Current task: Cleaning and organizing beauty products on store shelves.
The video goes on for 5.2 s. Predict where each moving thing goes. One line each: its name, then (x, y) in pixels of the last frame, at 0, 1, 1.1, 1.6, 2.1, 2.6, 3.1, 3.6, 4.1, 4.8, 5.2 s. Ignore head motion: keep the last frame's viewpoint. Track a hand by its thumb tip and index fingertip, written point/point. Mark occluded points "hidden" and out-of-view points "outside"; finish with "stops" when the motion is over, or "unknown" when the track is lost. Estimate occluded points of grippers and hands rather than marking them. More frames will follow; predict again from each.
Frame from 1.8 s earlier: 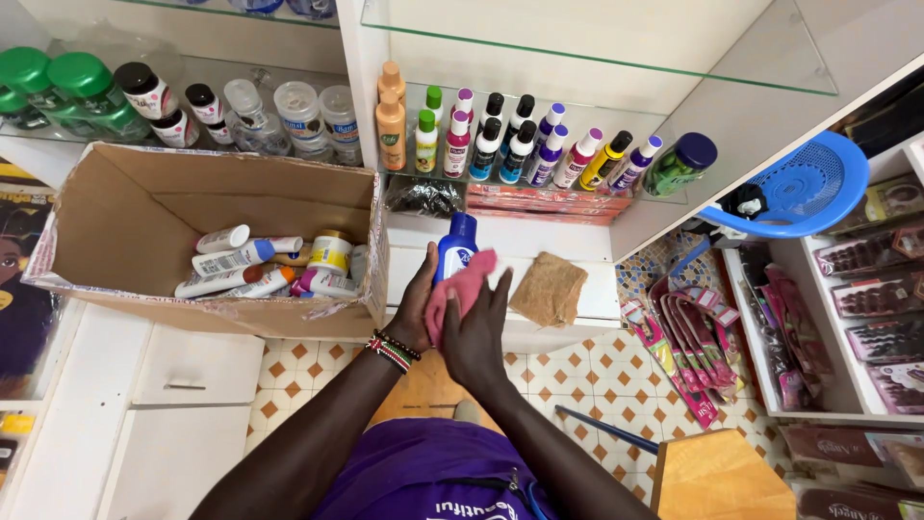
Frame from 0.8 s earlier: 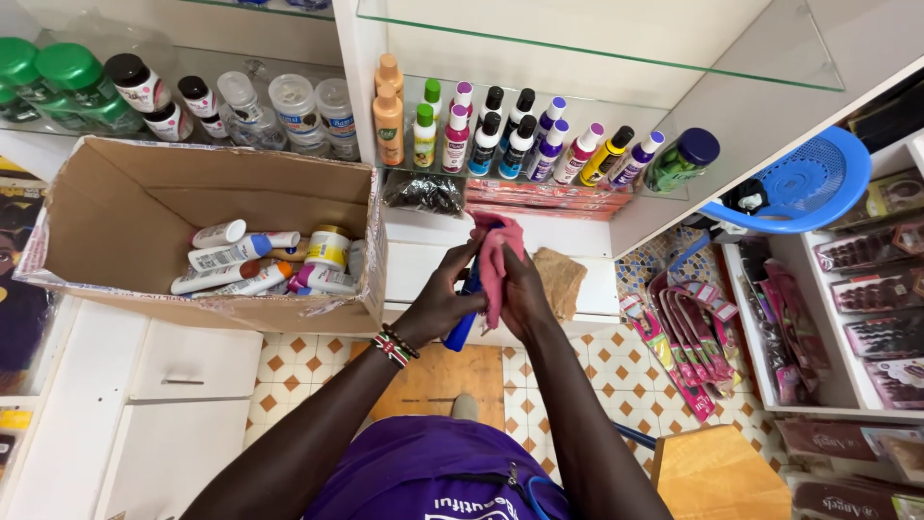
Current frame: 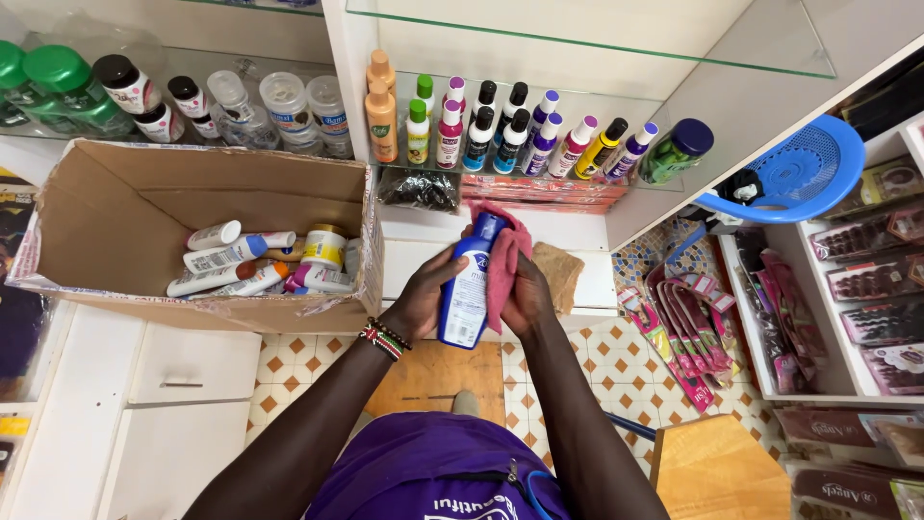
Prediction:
blue Zoe lotion bottle: (469, 285) (444, 259) (445, 272) (463, 291) (463, 236) (474, 228) (474, 251) (478, 250) (493, 201) (605, 40) outside
pink cleaning cloth: (504, 260) (450, 268) (451, 253) (465, 251) (479, 289) (486, 284) (497, 285) (491, 268) (480, 277) stops
left hand: (465, 258)/(482, 239) (421, 262)/(439, 244) (425, 255)/(451, 237) (452, 258)/(478, 258) (466, 244)/(469, 240) (483, 243)/(464, 218) (484, 261)/(461, 241) (487, 258)/(466, 240) (503, 210)/(485, 183) (607, 74)/(594, 0) outside
right hand: (512, 241)/(492, 220) (416, 286)/(429, 241) (430, 263)/(455, 215) (460, 237)/(498, 209) (494, 262)/(486, 265) (507, 256)/(491, 261) (492, 264)/(487, 270) (497, 259)/(499, 267) (519, 199)/(510, 196) (621, 75)/(600, 67) outside

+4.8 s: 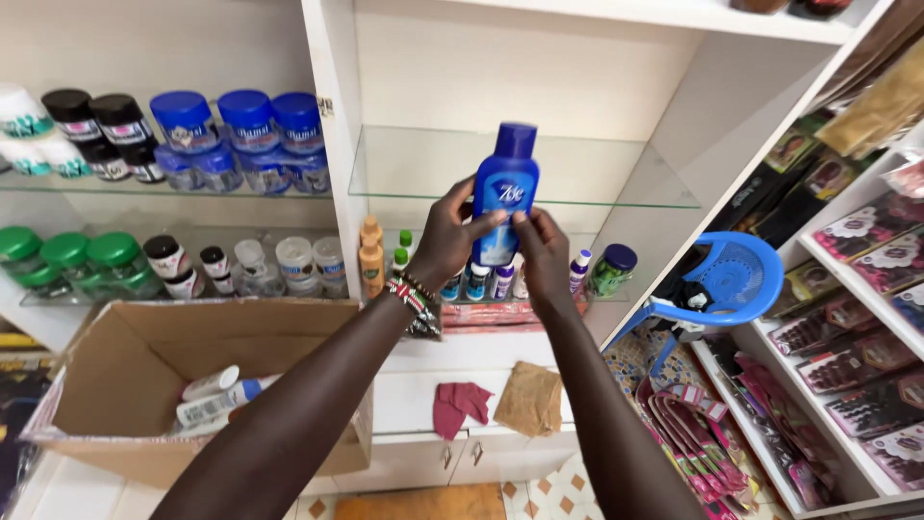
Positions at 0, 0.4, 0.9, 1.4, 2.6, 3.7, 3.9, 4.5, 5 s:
blue Zoe lotion bottle: (504, 195) (542, 69) outside outside outside outside outside outside outside
left hand: (506, 214)/(492, 174) (537, 92)/(524, 43) outside (487, 20)/outside (492, 31)/outside (492, 36)/outside (456, 1)/outside outside outside
right hand: (520, 215)/(508, 212) (560, 97)/(542, 101) outside outside outside outside outside outside outside

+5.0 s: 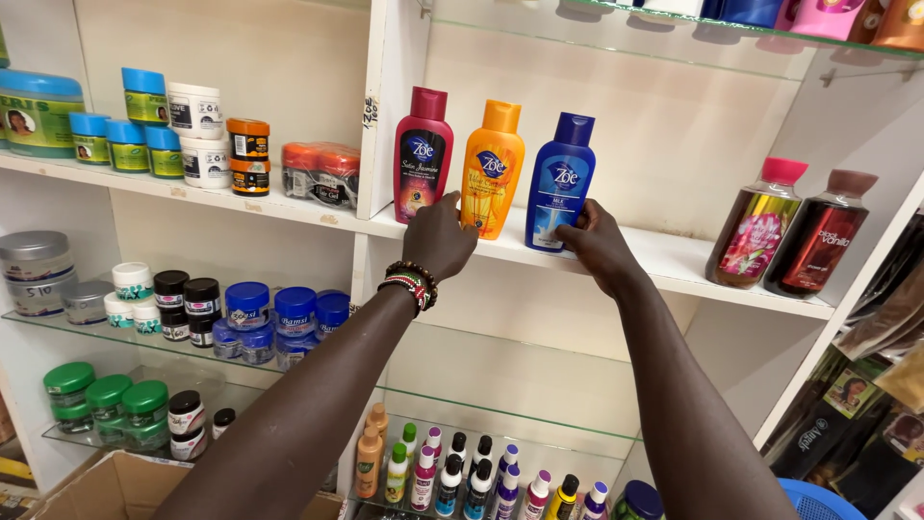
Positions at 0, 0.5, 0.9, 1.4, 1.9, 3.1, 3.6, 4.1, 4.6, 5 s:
left hand: (467, 228)/(457, 199) (471, 231)/(455, 191) (470, 232)/(455, 193) (472, 231)/(453, 190) (472, 233)/(452, 190) (325, 508)/(316, 452) outside outside outside outside
right hand: (555, 231)/(560, 206) (555, 231)/(561, 206) (552, 231)/(562, 207) (552, 230)/(562, 205) (552, 231)/(563, 207) (390, 442)/(386, 418) outside/(262, 515) outside outside outside

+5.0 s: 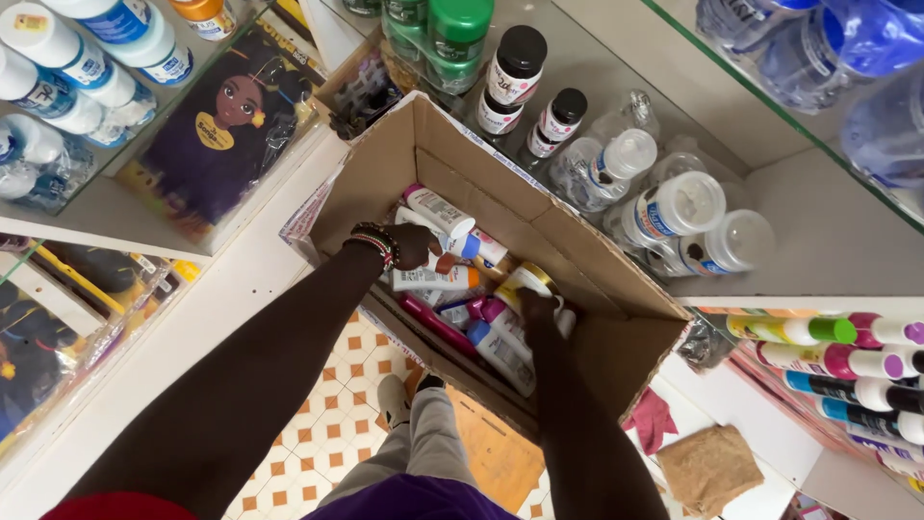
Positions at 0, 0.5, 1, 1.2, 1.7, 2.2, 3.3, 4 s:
pink cleaning cloth: (650, 419) (650, 419) (650, 419) (650, 419) (650, 419) (650, 419) (650, 419) (598, 413)
pink Zoe lotion bottle: (437, 326) (437, 326) (437, 326) (433, 316) (446, 306) (517, 384) outside outside
yellow jar with gold lid: (524, 287) (493, 274) stops
white bottle with orange cap: (436, 277) (441, 270) (446, 267) hidden hidden hidden (465, 331) (465, 331)
left hand: (420, 261)/(438, 252) (444, 270)/(453, 270) (440, 278)/(443, 271) (448, 272)/(446, 269) (445, 252)/(442, 253) (528, 273)/(547, 263) outside/(637, 502) (610, 496)/(613, 500)
right hand: (515, 290)/(526, 281) (469, 303)/(472, 309) (444, 310)/(441, 309) (440, 322)/(439, 312) (448, 303)/(434, 294) (528, 335)/(514, 316) (654, 482)/(639, 470) (571, 434)/(586, 411)

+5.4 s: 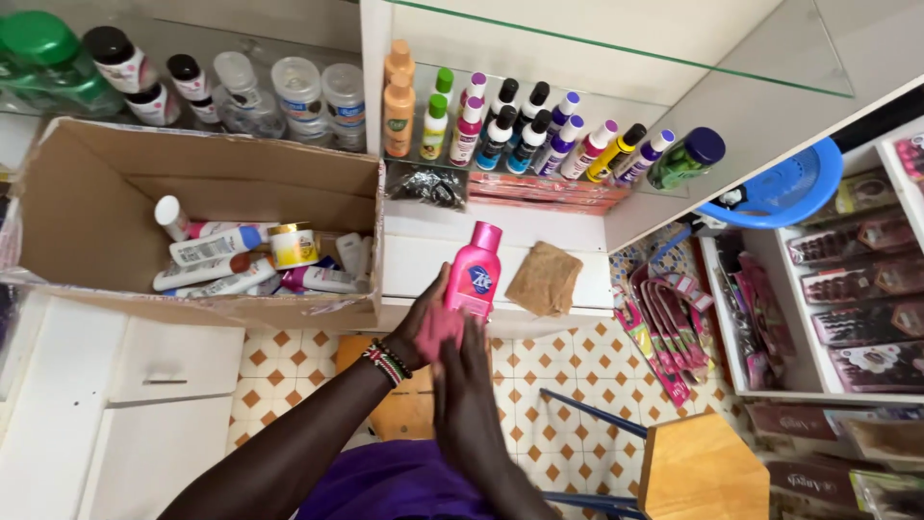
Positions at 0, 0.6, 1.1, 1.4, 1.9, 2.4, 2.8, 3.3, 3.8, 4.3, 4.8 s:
pink cleaning cloth: (439, 331) (515, 256) (512, 251) (484, 285) (536, 330) (520, 343) (526, 286) (543, 324) (553, 348) (547, 334) (565, 347)
pink Zoe lotion bottle: (471, 282) (489, 327) (480, 310) (487, 295) (498, 317) (503, 312) (499, 336) (492, 356) (501, 310) (487, 312) (502, 334)
left hand: (440, 269)/(486, 290) (475, 288)/(512, 288) (460, 276)/(499, 270) (466, 279)/(488, 261) (477, 278)/(520, 297) (522, 335)/(502, 261) (511, 332)/(510, 281) (510, 354)/(515, 313) (493, 332)/(514, 298) (500, 327)/(524, 302) (519, 339)/(515, 267)
right hand: (433, 372)/(444, 331) (498, 273)/(507, 246) (496, 270)/(516, 234) (475, 306)/(485, 264) (524, 266)/(502, 283) (508, 282)/(516, 311) (526, 267)/(526, 247) (547, 277)/(525, 279) (566, 301)/(554, 296) (529, 317)/(533, 310) (569, 303)/(563, 300)

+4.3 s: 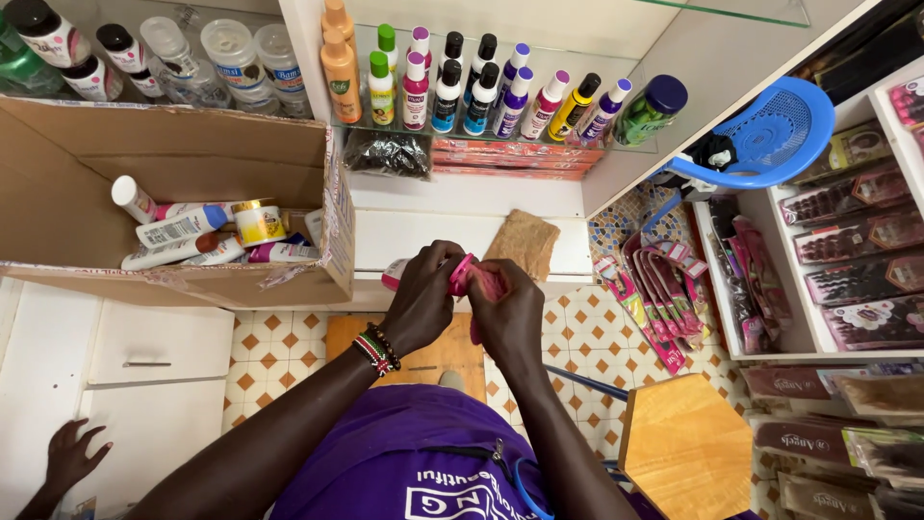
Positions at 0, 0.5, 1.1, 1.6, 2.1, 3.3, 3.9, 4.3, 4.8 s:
pink cleaning cloth: (485, 293) (508, 307) (530, 275) (458, 237) (465, 238) (429, 268) (492, 225) (447, 235) (452, 272)
pink Zoe lotion bottle: (430, 274) (446, 296) (438, 303) (438, 287) (433, 274) (441, 249) (447, 269) (443, 264) (435, 253)
left hand: (446, 290)/(468, 263) (463, 301)/(458, 227) (456, 271)/(456, 235) (429, 201)/(458, 210) (423, 205)/(438, 197) (422, 229)/(443, 205) (444, 239)/(469, 210) (425, 224)/(459, 207) (416, 222)/(437, 202)
right hand: (467, 276)/(475, 270) (511, 261)/(509, 260) (577, 235)/(533, 218) (454, 247)/(478, 208) (472, 242)/(475, 211) (441, 254)/(455, 216) (501, 202)/(503, 187) (439, 239)/(457, 196) (442, 258)/(477, 235)

